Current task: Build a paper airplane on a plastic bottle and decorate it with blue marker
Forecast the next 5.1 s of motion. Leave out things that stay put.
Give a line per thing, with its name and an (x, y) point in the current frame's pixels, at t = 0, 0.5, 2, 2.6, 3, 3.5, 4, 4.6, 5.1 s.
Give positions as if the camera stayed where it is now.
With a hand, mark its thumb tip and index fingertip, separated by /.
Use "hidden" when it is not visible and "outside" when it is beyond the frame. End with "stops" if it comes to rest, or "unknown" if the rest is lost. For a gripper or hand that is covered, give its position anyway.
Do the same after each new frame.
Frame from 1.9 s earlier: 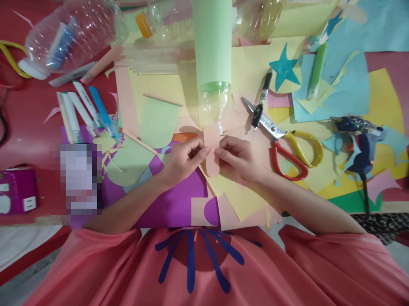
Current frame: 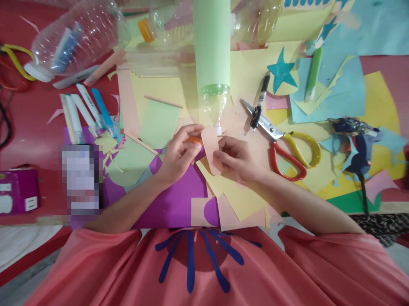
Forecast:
left hand: (200, 144)/(204, 131) (208, 149)/(209, 144) (209, 154)/(219, 150) (208, 155)/(220, 158) (207, 155)/(218, 158) (206, 154)/(215, 154) (213, 152)/(208, 150) (210, 151)/(207, 153) (208, 151)/(206, 155)
right hand: (212, 153)/(221, 157) (213, 152)/(222, 156) (216, 150)/(216, 152) (218, 151)/(220, 153) (220, 149)/(217, 152) (215, 154)/(218, 146) (215, 151)/(218, 148) (215, 151)/(217, 149) (215, 153)/(218, 153)

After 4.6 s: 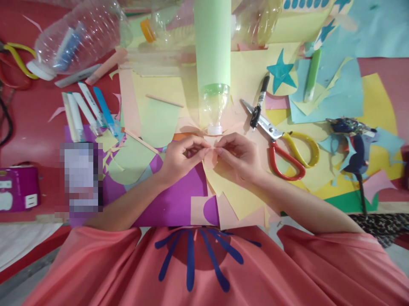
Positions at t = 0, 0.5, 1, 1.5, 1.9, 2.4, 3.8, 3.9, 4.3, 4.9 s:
peach paper strip with rounded ends: (211, 151) (211, 154) (210, 153) (210, 154) (210, 153) (210, 153) (215, 154) (215, 154) (212, 160) (213, 153)
left hand: (210, 149)/(207, 151) (208, 150)/(206, 153) (209, 152)/(208, 151) (212, 152)/(210, 152) (212, 152)/(210, 153) (207, 150)/(207, 153) (212, 148)/(204, 147) (215, 152)/(203, 146) (217, 160)/(207, 151) (212, 154)/(210, 153)
right hand: (215, 150)/(217, 148) (215, 152)/(218, 152) (214, 152)/(215, 154) (213, 153)/(215, 153) (214, 152)/(215, 154) (215, 152)/(216, 154) (218, 155)/(217, 155) (218, 157)/(219, 158) (217, 158)/(214, 159) (216, 152)/(215, 154)

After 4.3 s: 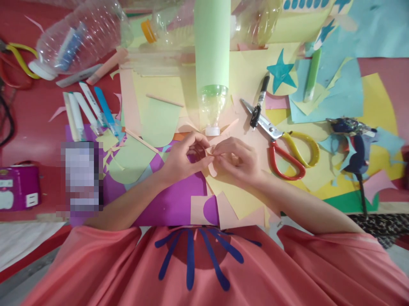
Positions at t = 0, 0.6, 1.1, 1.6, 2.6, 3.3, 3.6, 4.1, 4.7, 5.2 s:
left hand: (217, 159)/(207, 150) (212, 153)/(209, 152) (211, 150)/(209, 150) (208, 153)/(220, 156) (205, 153)/(216, 156) (212, 153)/(215, 148) (212, 153)/(215, 150) stops

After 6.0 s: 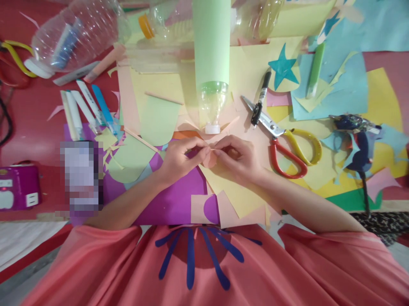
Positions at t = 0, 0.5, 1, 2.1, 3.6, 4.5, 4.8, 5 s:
peach paper strip with rounded ends: (209, 155) (209, 155) (165, 121) (173, 118) stops
plastic bottle wrapped in green paper: (212, 59) (212, 59) (212, 59) (213, 123) (222, 135) stops
blue hot glue gun: (360, 136) (360, 136) (360, 136) (360, 136) hidden (307, 62) (303, 65) (300, 67)
left hand: (211, 148)/(208, 155) (208, 149)/(206, 156) (157, 103)/(158, 119) (198, 146)/(219, 136) (202, 154)/(230, 150) stops
right hand: (214, 152)/(214, 155) (215, 152)/(213, 155) (220, 146)/(217, 147) (238, 189)/(231, 194) unknown

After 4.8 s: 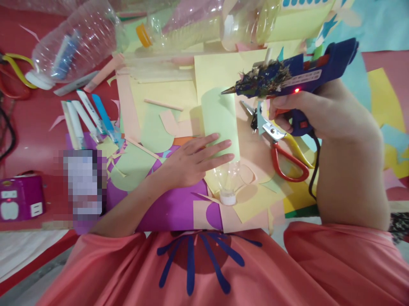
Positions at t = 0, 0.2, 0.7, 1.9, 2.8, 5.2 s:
blue hot glue gun: (302, 76) (298, 78) (308, 75) (299, 80) (326, 71) (368, 135)
right hand: (274, 107)/(285, 112) (269, 106)/(283, 112) (276, 107)/(293, 111) (269, 106)/(282, 110) (287, 104)/(310, 103) (385, 119)/(392, 132)

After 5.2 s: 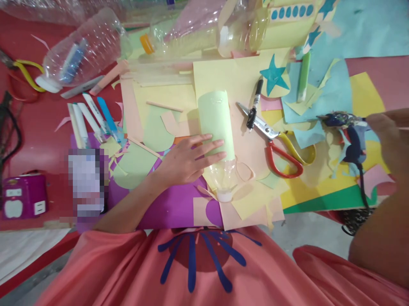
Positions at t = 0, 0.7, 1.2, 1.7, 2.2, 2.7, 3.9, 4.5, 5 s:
peach paper strip with rounded ends: (174, 126) (174, 126) (180, 128) (180, 128) (179, 131) (175, 129) (198, 130) (198, 129) (232, 93)
plastic bottle wrapped in green paper: (217, 142) (221, 140) (217, 140) (217, 141) (212, 147) (216, 147) (205, 153) (208, 153) (215, 152)
left hand: (205, 159)/(222, 155) (167, 130)/(173, 122) (171, 131)/(170, 127) (174, 130)/(167, 129) (172, 127)/(169, 132) (178, 127)/(171, 127) (213, 119)/(188, 144) (211, 119)/(189, 140) (218, 155)/(213, 133)
right hand: (368, 118)/(376, 129) (242, 141)/(228, 134) (232, 153)/(220, 141) (230, 153)/(218, 141) (227, 160)/(213, 147) (224, 155)/(223, 146) (208, 147)/(214, 145) (204, 138)/(194, 121) (217, 112)/(214, 102)

